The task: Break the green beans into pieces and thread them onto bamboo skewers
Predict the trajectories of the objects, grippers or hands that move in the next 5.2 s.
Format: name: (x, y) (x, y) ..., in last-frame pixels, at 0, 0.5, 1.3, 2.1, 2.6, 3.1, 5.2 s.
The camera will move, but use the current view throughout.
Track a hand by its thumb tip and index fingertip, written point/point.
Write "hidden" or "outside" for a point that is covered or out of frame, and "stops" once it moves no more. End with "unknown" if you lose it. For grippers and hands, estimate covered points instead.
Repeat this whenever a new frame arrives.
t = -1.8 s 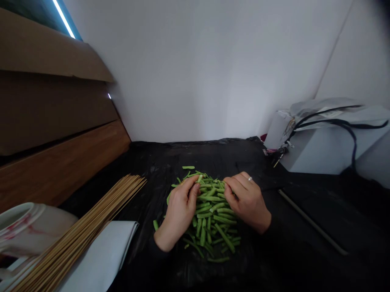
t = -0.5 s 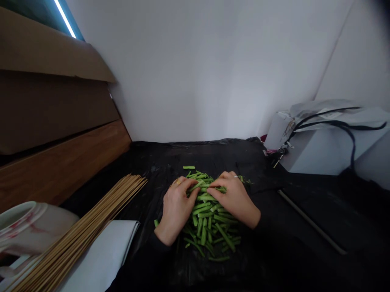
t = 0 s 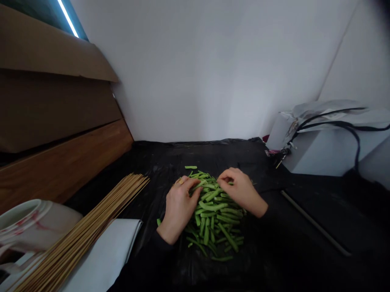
small green bean trimmings: (250, 181) (243, 179) hidden (257, 171) (256, 172) (256, 174) hidden
right hand: (222, 180)/(219, 183) (245, 173)/(247, 177) (242, 181)/(240, 182) (257, 162)/(255, 171) (245, 184)/(255, 186) (252, 170)/(256, 173) unknown

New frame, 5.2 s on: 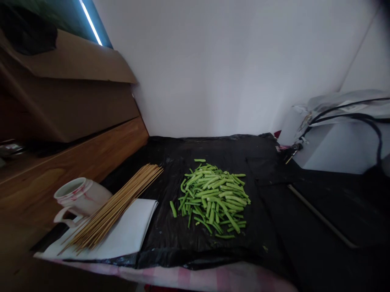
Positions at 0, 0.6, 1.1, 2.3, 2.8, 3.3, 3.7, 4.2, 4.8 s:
long green bean: hidden (266, 200) (237, 162) (272, 166) (279, 198) (270, 202) (280, 193) (257, 170) (265, 164)
green bean tip: hidden hidden hidden hidden hidden hidden hidden (189, 165) (237, 203)

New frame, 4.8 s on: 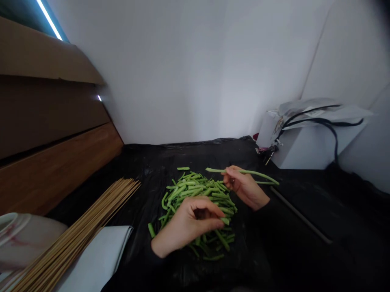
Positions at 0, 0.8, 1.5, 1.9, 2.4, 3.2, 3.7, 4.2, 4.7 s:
long green bean: (250, 172) (241, 178) (243, 177) (244, 180) (244, 182) (246, 180) (246, 182) (247, 182) (247, 180)
left hand: (227, 226)/(225, 223) (192, 179)/(193, 183) (204, 195)/(205, 194) (202, 190)/(201, 191) (202, 188)/(201, 189) (210, 196)/(210, 183) (206, 193)/(207, 188) (204, 189)/(199, 178) (183, 175)/(184, 167)
right hand: (226, 169)/(224, 175) (213, 188)/(218, 195) (217, 182)/(218, 184) (216, 184)/(217, 184) (215, 185)/(216, 186) (214, 184)/(218, 189) (211, 188)/(216, 192) (213, 185)/(215, 188) (217, 180)/(219, 183)

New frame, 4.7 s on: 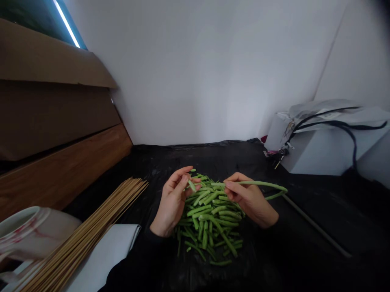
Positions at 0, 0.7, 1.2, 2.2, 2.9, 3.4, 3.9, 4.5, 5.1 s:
long green bean: (257, 183) (257, 187) (259, 195) (251, 181) (253, 180) (252, 186) (255, 183) (237, 179) (239, 182)
handful of short green bean pieces: (192, 186) hidden hidden hidden hidden hidden (183, 187) hidden hidden
left hand: (191, 176)/(192, 169) (209, 190)/(207, 195) (199, 187)/(198, 196) (209, 197)/(211, 189) (207, 191)/(205, 194) (200, 184)/(199, 187) (188, 177)/(192, 181) (211, 201)/(210, 198) (209, 201)/(210, 199)
right hand: (225, 182)/(227, 185) (222, 188)/(222, 187) (216, 194)/(217, 193) (220, 190)/(221, 189) (224, 186)/(226, 188) (218, 193)/(218, 192) (221, 190)/(222, 190) (221, 189)/(221, 190) (218, 193)/(218, 194)

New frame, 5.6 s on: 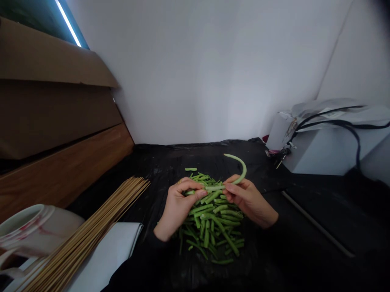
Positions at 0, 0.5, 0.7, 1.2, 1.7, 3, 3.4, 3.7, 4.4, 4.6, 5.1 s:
long green bean: (238, 181) (242, 181) (244, 177) (241, 202) (253, 192) (231, 182) (235, 183) (235, 184) (233, 190) stops
left hand: (206, 191)/(204, 192) (184, 174)/(186, 179) (187, 178)/(189, 181) (208, 196)/(212, 195) (200, 184)/(203, 177) (218, 207)/(214, 208) (214, 199)/(212, 202) (212, 194)/(210, 198) (206, 189)/(206, 192) (205, 188)/(205, 191) (208, 193)/(214, 186)
right hand: (225, 186)/(225, 187) (224, 187)/(223, 187) (229, 179)/(224, 179) (221, 195)/(218, 190) (230, 187)/(223, 185) (224, 189)/(225, 191) (226, 188)/(229, 189) (226, 188)/(229, 190) (220, 191)/(222, 192) (219, 193)/(221, 193) (218, 195)/(219, 197)

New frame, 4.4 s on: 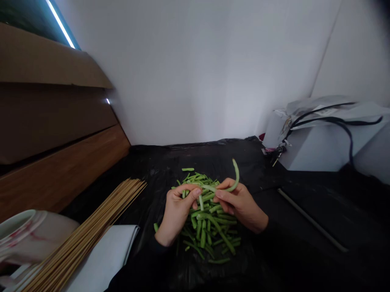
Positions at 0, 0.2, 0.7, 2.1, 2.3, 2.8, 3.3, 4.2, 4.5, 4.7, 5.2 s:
long green bean: (229, 190) (229, 191) (228, 191) (231, 188) (229, 191) (223, 188) (220, 189) (226, 187) (227, 187) (230, 198) (228, 195)
handful of short green bean pieces: hidden hidden hidden (177, 193) (183, 192) (183, 193) (193, 203) (192, 200) (192, 200) (190, 199) (187, 195)
left hand: (201, 189)/(201, 193) (201, 189)/(201, 192) (203, 194)/(209, 187) (181, 177)/(183, 185) (201, 188)/(199, 189) (198, 188)/(202, 200) (215, 208)/(211, 213) (210, 196)/(209, 200) (210, 196)/(209, 201) (207, 193)/(207, 198) (191, 179)/(196, 188)
right hand: (215, 191)/(218, 192) (214, 193)/(217, 193) (213, 195)/(214, 197) (216, 192)/(218, 192) (213, 197)/(215, 195) (219, 187)/(220, 191) (215, 197)/(216, 198) (218, 191)/(219, 191) (217, 191)/(218, 191) (214, 196)/(216, 198) (211, 199)/(212, 200)

